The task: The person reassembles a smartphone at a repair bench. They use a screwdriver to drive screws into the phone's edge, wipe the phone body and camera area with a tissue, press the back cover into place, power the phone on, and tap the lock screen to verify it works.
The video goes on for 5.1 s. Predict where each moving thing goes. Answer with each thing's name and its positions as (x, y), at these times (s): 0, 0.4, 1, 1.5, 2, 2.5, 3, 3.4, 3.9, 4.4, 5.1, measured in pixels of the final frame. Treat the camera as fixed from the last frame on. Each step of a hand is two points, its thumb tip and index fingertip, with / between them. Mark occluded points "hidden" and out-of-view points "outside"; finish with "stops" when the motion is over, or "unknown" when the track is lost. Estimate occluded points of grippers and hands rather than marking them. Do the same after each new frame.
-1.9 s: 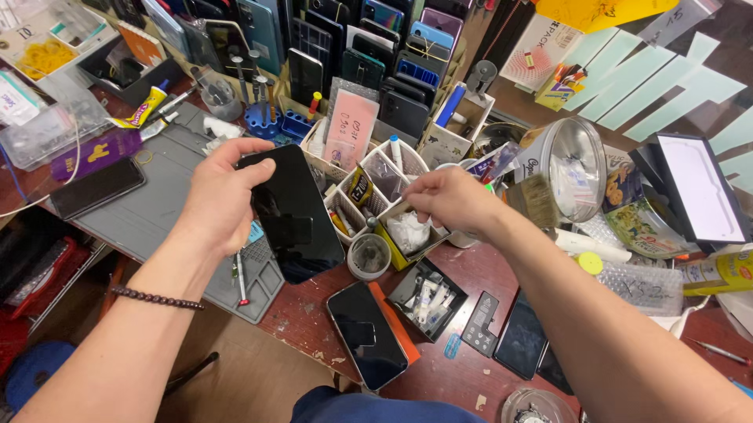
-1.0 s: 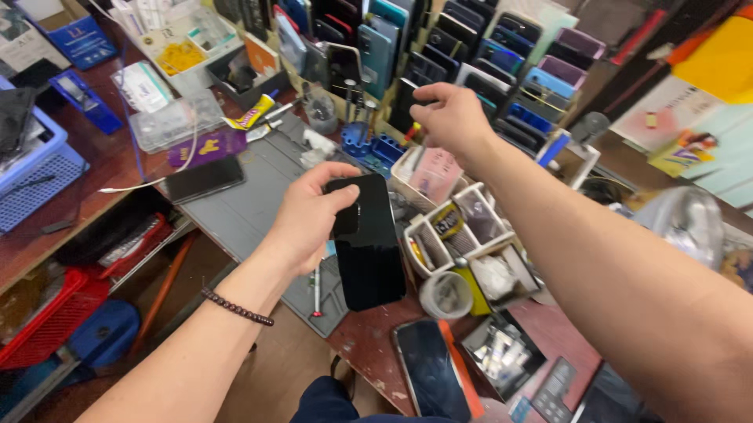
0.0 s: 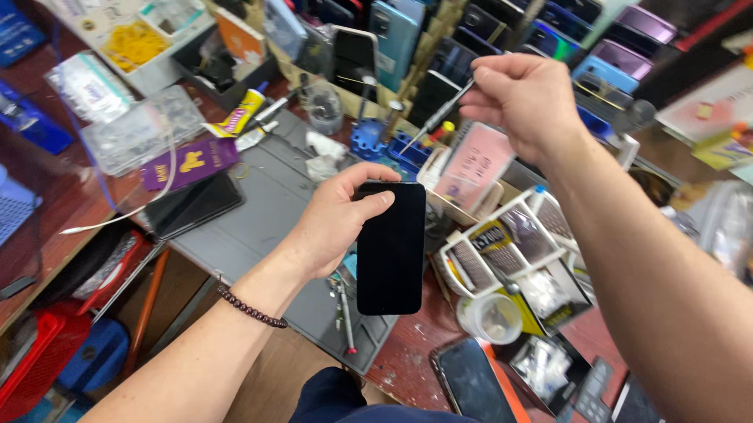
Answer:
graphite smartphone: (391, 248) (481, 336) outside outside outside (441, 271) (366, 248) (405, 260) outside outside outside
silver precision screwdriver: (440, 114) (557, 226) outside outside outside hidden hidden hidden hidden hidden hidden
gold screwdriver with red band: hidden hidden hidden hidden hidden hidden (424, 263) (463, 244) outside outside outside
left hand: (390, 201)/(399, 184) (498, 285)/(510, 267) outside outside outside (442, 206)/(442, 180) (362, 187)/(366, 168) (410, 193)/(415, 172) outside outside outside
right hand: (481, 70)/(474, 68) (596, 179)/(585, 175) outside outside outside (591, 202)/(605, 177) (422, 291)/(420, 287) (469, 270)/(471, 236) outside outside outside

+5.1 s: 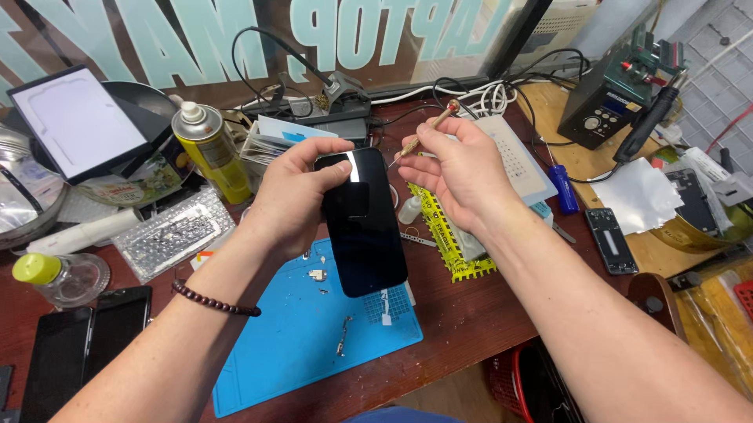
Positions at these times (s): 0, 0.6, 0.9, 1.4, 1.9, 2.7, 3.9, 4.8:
graphite smartphone: (364, 222) (538, 130) (604, 116) (606, 122) (601, 124) (603, 124) (594, 127) (578, 130)
gold screwdriver with red band: (424, 133) (594, 60) (653, 21) (647, 31) (639, 31) (638, 33) (626, 27) (593, 33)
left hand: (347, 164)/(352, 146) (538, 94)/(539, 77) (604, 90)/(603, 75) (606, 100)/(601, 83) (599, 95)/(595, 92) (600, 96)/(597, 91) (592, 93)/(589, 89) (575, 91)/(572, 88)
right hand: (424, 126)/(425, 129) (603, 52)/(602, 40) (669, 19)/outside (650, 36)/outside (636, 39)/outside (638, 41)/outside (624, 42)/outside (591, 32)/outside

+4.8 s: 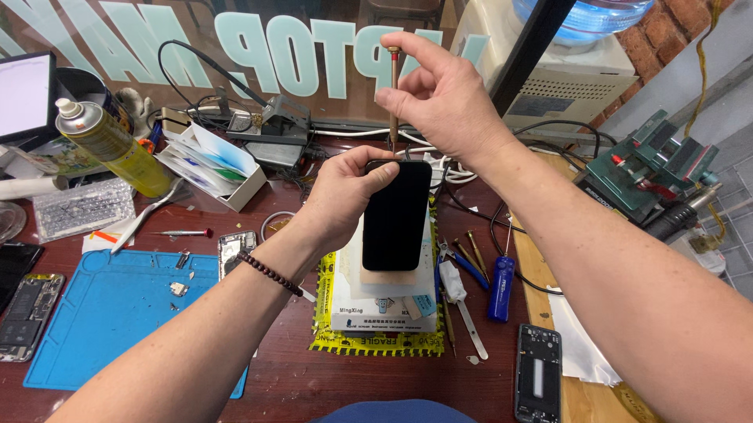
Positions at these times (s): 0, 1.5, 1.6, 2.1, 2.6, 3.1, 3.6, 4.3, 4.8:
gold screwdriver with red band: (394, 100) (397, 103) (395, 103) (396, 103) (397, 104) (437, 111) stops
left hand: (396, 167)/(400, 162) (396, 171)/(402, 165) (395, 172)/(401, 167) (396, 173)/(402, 169) (394, 174)/(399, 169) (413, 180)/(412, 172) unknown
right hand: (385, 98)/(384, 42) (391, 111)/(388, 50) (383, 113)/(385, 47) (381, 114)/(388, 40) (391, 111)/(389, 41) (433, 114)/(459, 52) stops

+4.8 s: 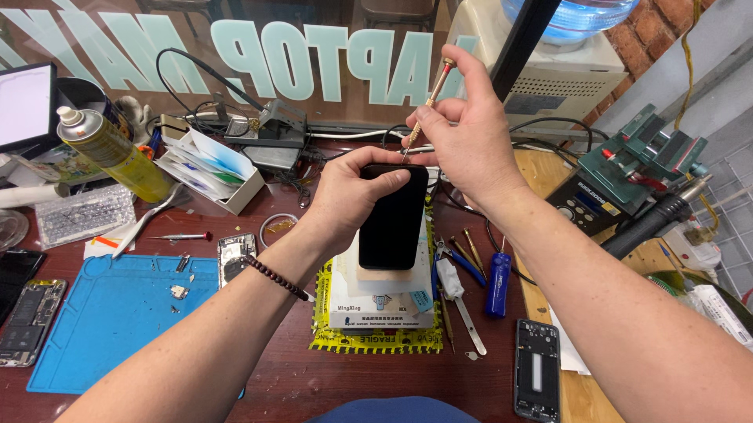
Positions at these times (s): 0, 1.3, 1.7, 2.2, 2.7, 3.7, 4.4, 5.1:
gold screwdriver with red band: (426, 109) (414, 104) (407, 104) (406, 95) (400, 90) (393, 111) (396, 113) (474, 121)
left hand: (405, 178)/(406, 165) (406, 177)/(406, 164) (407, 175)/(403, 168) (409, 173)/(404, 166) (400, 172)/(396, 167) (398, 181)/(394, 173) (398, 183)/(394, 175) (391, 182)/(393, 163)
right hand: (419, 110)/(442, 52) (405, 114)/(416, 39) (401, 114)/(401, 42) (394, 109)/(402, 48) (387, 118)/(398, 43) (384, 117)/(383, 49) (391, 122)/(389, 51) (465, 111)/(455, 95)

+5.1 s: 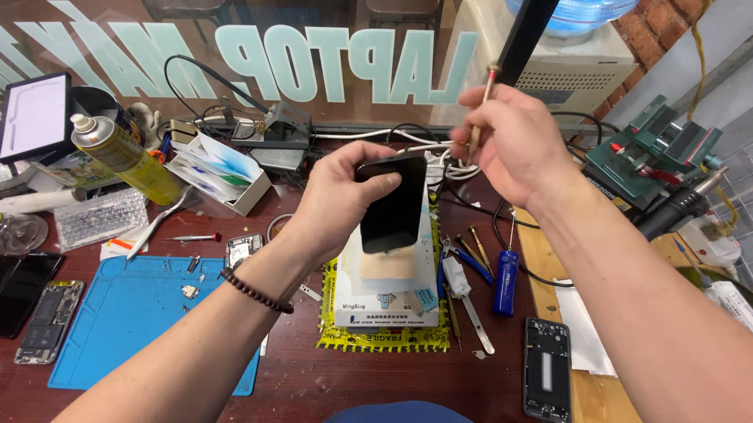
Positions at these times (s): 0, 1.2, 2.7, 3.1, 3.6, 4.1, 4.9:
graphite smartphone: (392, 204) (381, 165) outside (119, 193) (264, 168) (276, 162) (270, 166)
gold screwdriver with red band: (480, 115) (439, 176) (215, 211) (210, 213) (203, 215) stops
left hand: (398, 179)/(400, 160) (356, 143)/(382, 147) outside/(25, 196) (102, 153)/(145, 177) (240, 130)/(289, 142) (251, 130)/(295, 138) (245, 131)/(292, 142)
right hand: (471, 106)/(461, 90) (420, 198)/(420, 157) (156, 214)/(155, 208) (218, 145)/(221, 145) (426, 188)/(415, 176) (413, 186)/(417, 186) (436, 145)/(433, 145)

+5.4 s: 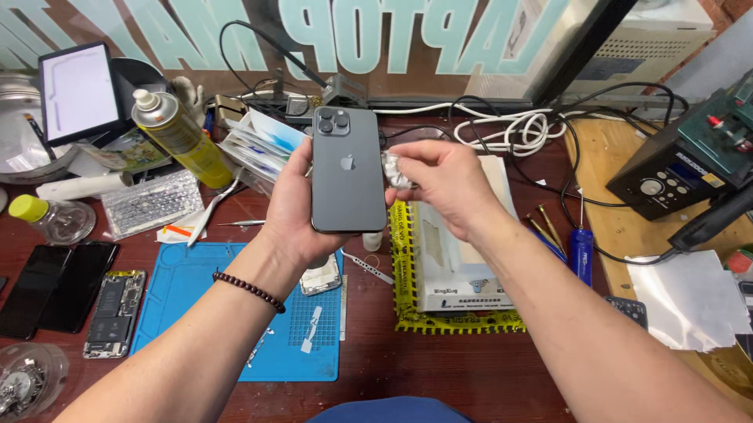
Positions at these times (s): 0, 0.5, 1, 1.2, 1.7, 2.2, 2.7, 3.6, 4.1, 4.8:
graphite smartphone: (348, 170) (34, 195) outside outside outside outside outside (29, 179) (33, 214) (52, 208)
crumpled white tissue: (397, 170) (161, 107) (100, 87) (107, 94) (124, 112) (145, 134) (160, 161) (81, 105) outside outside
left hand: (312, 134)/(369, 142) outside/(61, 160) outside outside outside outside outside/(13, 157) (4, 136)/(58, 153) (30, 156)/(49, 178) (56, 167)/(80, 189)
right hand: (396, 160)/(387, 153) (143, 103)/(150, 100) (92, 90)/(84, 81) (95, 88)/(89, 80) (94, 84)/(90, 79) (134, 120)/(139, 117) (155, 149)/(159, 146) (74, 116)/(73, 106) outside outside

